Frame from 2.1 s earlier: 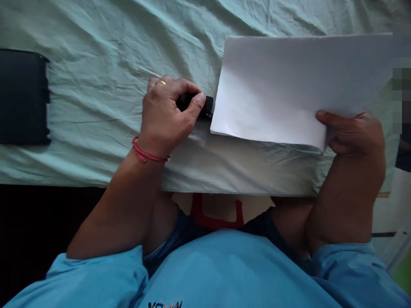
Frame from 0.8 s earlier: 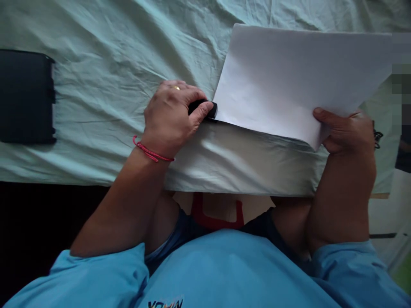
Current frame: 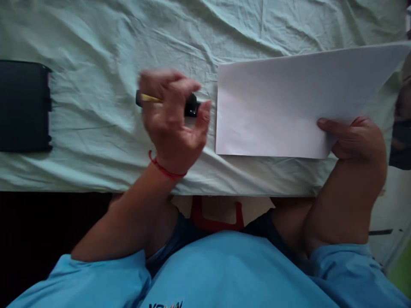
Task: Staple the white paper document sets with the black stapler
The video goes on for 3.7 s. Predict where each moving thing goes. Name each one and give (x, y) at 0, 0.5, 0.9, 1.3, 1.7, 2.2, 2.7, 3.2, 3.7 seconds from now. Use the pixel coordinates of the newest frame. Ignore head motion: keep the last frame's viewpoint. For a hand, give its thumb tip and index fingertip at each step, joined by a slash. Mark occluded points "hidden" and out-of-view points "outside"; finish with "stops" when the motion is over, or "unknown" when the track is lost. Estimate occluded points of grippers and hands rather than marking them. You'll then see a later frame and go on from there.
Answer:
stack of white paper sheets: (286, 104) (292, 116) (288, 112) (268, 113) (277, 115) (274, 116) (278, 108) (280, 103) (283, 101)
left hand: (212, 106)/(202, 89) (235, 124)/(214, 99) (230, 115)/(226, 119) (222, 114)/(221, 119) (236, 133)/(230, 127) (232, 139)/(226, 129) (229, 140)/(224, 127) (224, 132)/(219, 133) (230, 147)/(226, 127)
right hand: (317, 125)/(325, 116) (322, 134)/(332, 128) (316, 133)/(324, 122) (313, 125)/(316, 121) (321, 124)/(323, 119) (320, 127)/(322, 122) (324, 124)/(327, 119) (325, 123)/(328, 119) unknown

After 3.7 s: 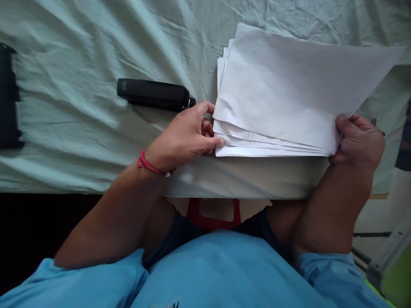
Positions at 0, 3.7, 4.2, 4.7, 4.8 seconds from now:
stack of white paper sheets: (289, 94) (284, 85) (285, 145) (285, 67) (274, 79)
left hand: (227, 145)/(223, 123) (221, 106)/(226, 117) (246, 138)/(232, 132) unknown

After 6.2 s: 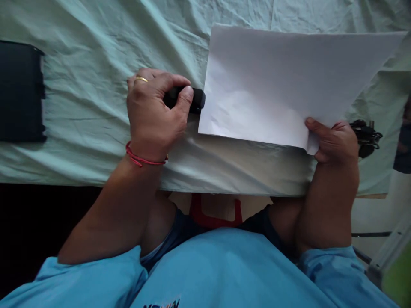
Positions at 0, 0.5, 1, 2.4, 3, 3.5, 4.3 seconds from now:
stack of white paper sheets: (279, 84) (281, 91) (283, 86) (298, 87) (303, 87) (282, 109) (287, 104)
black stapler: (173, 97) (176, 100) (180, 104) (163, 96) stops
left hand: (190, 97)/(189, 84) (196, 102)/(194, 87) (201, 104)/(200, 90) unknown
right hand: (304, 121)/(309, 115) (306, 122)/(311, 117) (307, 120)/(313, 115) (322, 126)/(330, 119) (332, 129)/(340, 124) (325, 126)/(324, 119) (328, 124)/(331, 116)

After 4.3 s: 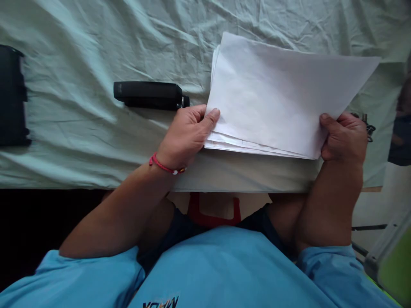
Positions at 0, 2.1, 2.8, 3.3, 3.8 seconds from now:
stack of white paper sheets: (276, 99) (279, 91) (285, 58) (278, 112) (301, 74)
left hand: (229, 113)/(222, 125) (222, 100)/(216, 121) (224, 111)/(208, 99) (220, 111)/(217, 112) (225, 105)/(213, 123)
right hand: (319, 118)/(323, 110) (326, 117)/(331, 115) (354, 122)/(351, 115) unknown

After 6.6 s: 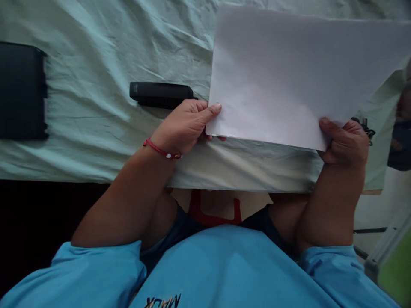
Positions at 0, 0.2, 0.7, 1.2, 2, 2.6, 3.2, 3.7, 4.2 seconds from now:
stack of white paper sheets: (286, 77) (290, 73) (294, 67) (297, 73) (275, 81) (259, 76) (265, 78) (260, 75) (262, 81)
black stapler: (163, 95) (163, 95) (163, 95) (163, 95) (163, 95) (163, 95) (163, 95) (163, 95) (170, 110)
right hand: (318, 121)/(323, 116) (323, 120)/(329, 116) (332, 122)/(339, 118) (336, 122)/(341, 120) (310, 115)/(320, 115) (294, 109)/(302, 108) (297, 110)/(304, 109) (294, 108)/(302, 109) (297, 111)/(306, 111)

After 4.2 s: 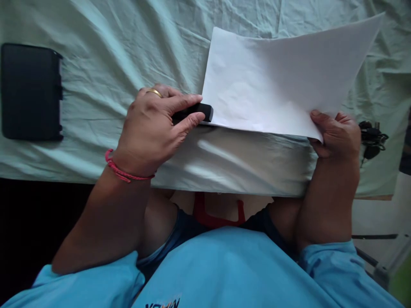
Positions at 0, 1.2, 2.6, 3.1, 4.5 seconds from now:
stack of white paper sheets: (273, 83) (279, 95) (282, 145) (293, 126) (281, 110)
black stapler: (182, 112) (171, 106) stops
left hand: (203, 113)/(203, 98) (194, 111)/(185, 90) (260, 140)/(249, 139) (257, 128)/(251, 130) (233, 134)/(214, 145)
right hand: (309, 114)/(317, 114) (314, 122)/(318, 118) (329, 124)/(327, 117) (339, 114)/(336, 113) (334, 106)/(329, 103)

